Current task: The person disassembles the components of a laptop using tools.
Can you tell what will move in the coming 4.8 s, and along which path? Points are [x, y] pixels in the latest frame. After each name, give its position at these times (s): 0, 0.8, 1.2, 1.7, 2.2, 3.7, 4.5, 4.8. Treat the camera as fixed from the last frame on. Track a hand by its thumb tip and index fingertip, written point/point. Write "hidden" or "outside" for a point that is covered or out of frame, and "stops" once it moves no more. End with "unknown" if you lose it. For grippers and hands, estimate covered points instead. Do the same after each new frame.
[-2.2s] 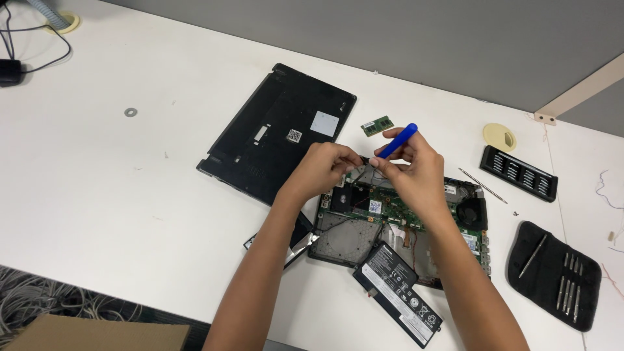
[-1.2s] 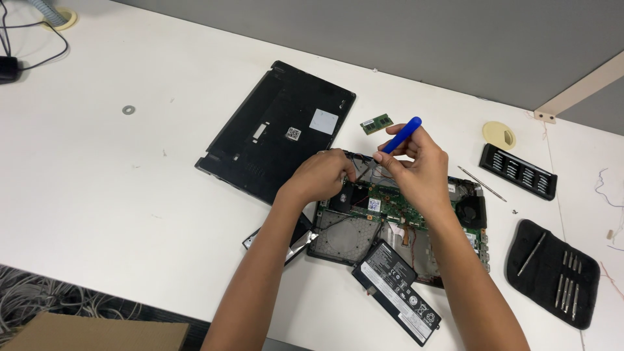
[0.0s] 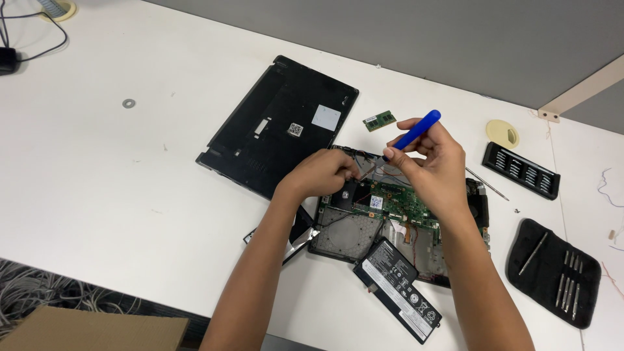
blue-handled screwdriver: [398, 146] [402, 145] [396, 147] [361, 166] [357, 169] [347, 173] stops
left hand: [343, 175]/[356, 178] [364, 173]/[353, 180] [359, 172]/[351, 178] [348, 156]/[348, 158] [353, 144]/[355, 146] [371, 163]/[356, 147] [359, 159]/[369, 141] [360, 167]/[359, 147]
right hand: [387, 150]/[399, 129] [390, 149]/[401, 128] [384, 151]/[395, 130] [353, 172]/[359, 150] [348, 178]/[354, 156] [345, 186]/[347, 174] [351, 176]/[351, 158] [343, 183]/[347, 168]

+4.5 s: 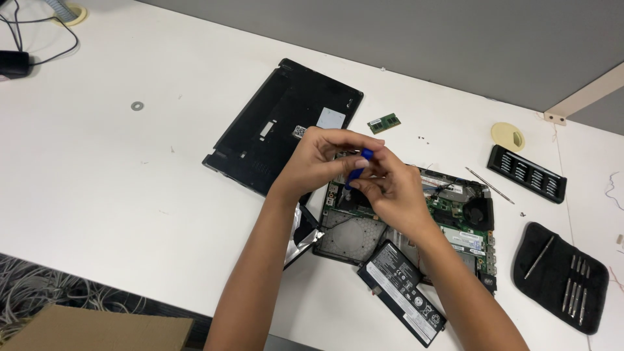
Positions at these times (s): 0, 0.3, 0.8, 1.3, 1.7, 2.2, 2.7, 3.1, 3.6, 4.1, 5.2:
blue-handled screwdriver: [354, 175] [351, 177] [360, 174] [357, 176] [359, 173] [357, 175] [357, 174] [358, 174] [358, 173] [410, 150] [436, 143]
small black laptop speaker: [346, 198] [346, 198] [346, 198] [346, 198] [346, 198] [346, 198] [346, 198] [346, 198] [346, 198] [346, 198] [346, 211]
left hand: [366, 164]/[376, 147] [367, 172]/[366, 152] [371, 166]/[380, 148] [371, 165]/[378, 145] [370, 161]/[381, 142] [374, 170]/[378, 135] [369, 159]/[379, 131] [372, 161]/[381, 128] [373, 166]/[377, 127] [342, 156]/[364, 152] [352, 204]/[359, 190]
right hand: [358, 181]/[358, 163] [350, 188]/[354, 173] [356, 180]/[359, 162] [352, 183]/[354, 162] [359, 177]/[360, 154] [353, 181]/[357, 164] [358, 181]/[359, 146] [358, 180]/[359, 162] [355, 182]/[356, 165] [402, 154]/[406, 134] [427, 142]/[440, 124]

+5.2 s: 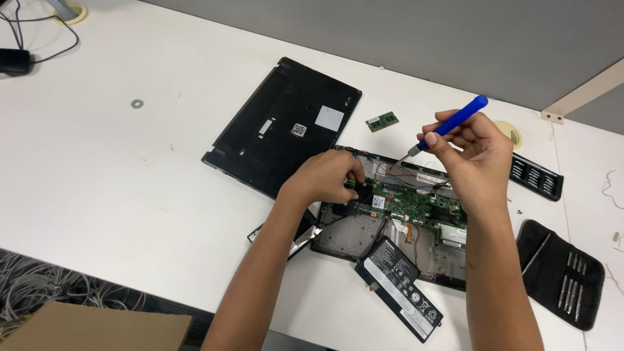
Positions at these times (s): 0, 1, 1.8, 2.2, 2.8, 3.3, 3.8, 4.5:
blue-handled screwdriver: [434, 137] [439, 133] [447, 129] [442, 135] [435, 138] [455, 146] [443, 162] [416, 168]
small black laptop speaker: [343, 205] hidden [349, 220] [334, 227] [344, 227] stops
left hand: [350, 199]/[357, 184] [338, 203]/[344, 190] [343, 235]/[354, 208] [340, 235]/[348, 206] [344, 177]/[344, 175] [358, 165]/[362, 168] stops
right hand: [425, 136]/[438, 117] [429, 132]/[442, 114] [438, 128]/[451, 111] [432, 132]/[446, 116] [425, 138]/[445, 109] [456, 141]/[473, 125] [431, 168]/[444, 152] [399, 178]/[402, 168]

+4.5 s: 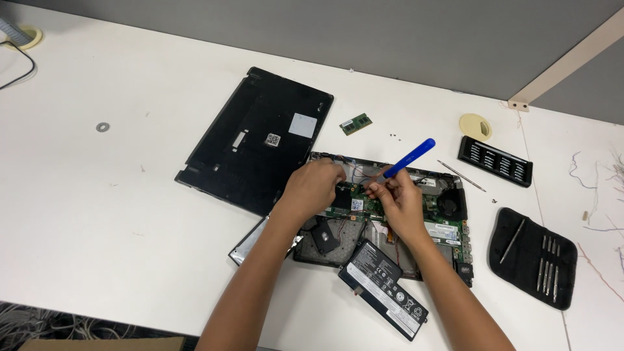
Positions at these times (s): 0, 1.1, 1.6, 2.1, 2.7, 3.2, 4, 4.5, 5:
blue-handled screwdriver: [390, 173] [384, 171] [380, 174] [381, 175] [382, 170] [378, 162] [373, 163] [372, 168] [376, 172]
left hand: [334, 180]/[340, 180] [334, 179]/[340, 181] [333, 178]/[340, 178] [394, 163]/[407, 141] [403, 166]/[400, 147] [397, 157]/[388, 141] [394, 159]/[390, 140] [391, 163]/[389, 142] [388, 164]/[396, 145]
right hand: [375, 184]/[377, 174] [369, 185]/[377, 178] [367, 187]/[375, 178] [367, 191]/[368, 182] [365, 193]/[367, 188] [360, 191]/[365, 184] [360, 193]/[362, 187] stops

